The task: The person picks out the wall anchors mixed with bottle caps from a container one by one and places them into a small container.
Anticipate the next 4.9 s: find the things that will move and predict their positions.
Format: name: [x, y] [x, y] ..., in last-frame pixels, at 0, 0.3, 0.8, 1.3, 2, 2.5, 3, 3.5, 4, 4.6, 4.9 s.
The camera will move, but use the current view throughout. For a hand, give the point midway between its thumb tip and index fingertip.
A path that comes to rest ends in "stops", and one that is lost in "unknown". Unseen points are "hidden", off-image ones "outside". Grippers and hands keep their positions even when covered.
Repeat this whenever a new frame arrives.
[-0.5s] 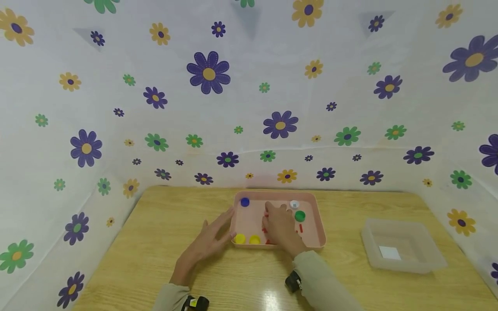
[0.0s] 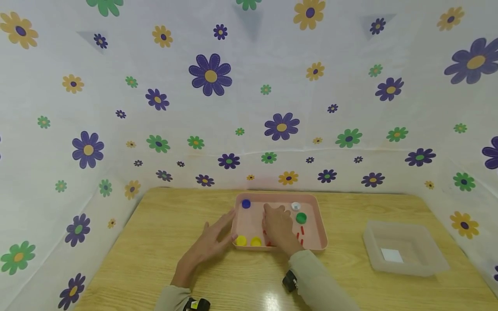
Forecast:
red wall anchor: [269, 217] [269, 217] [270, 217] [268, 214] [269, 214] [273, 217] [288, 226] [302, 237] [317, 241] [346, 233] [362, 229]
right hand: [265, 211] [265, 212] [270, 217] [267, 215] [266, 217] [272, 219] [289, 226] [302, 238] [316, 239] [344, 232] [360, 229]

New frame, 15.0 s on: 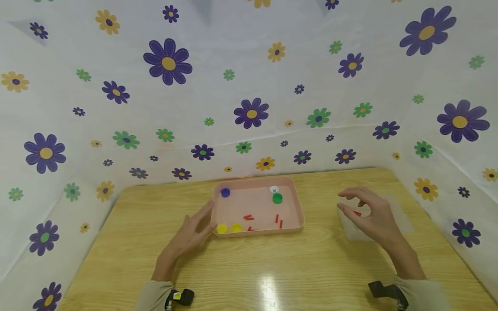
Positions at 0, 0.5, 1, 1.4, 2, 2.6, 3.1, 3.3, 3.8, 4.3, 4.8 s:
red wall anchor: [277, 219] [277, 219] [277, 219] [277, 219] [277, 219] [277, 218] [277, 216] [276, 215] [284, 213] [297, 215] [322, 207]
right hand: [338, 200] [307, 205] [289, 210] [281, 215] [277, 216] [274, 220] [274, 218] [275, 216] [283, 214] [296, 214] [319, 208]

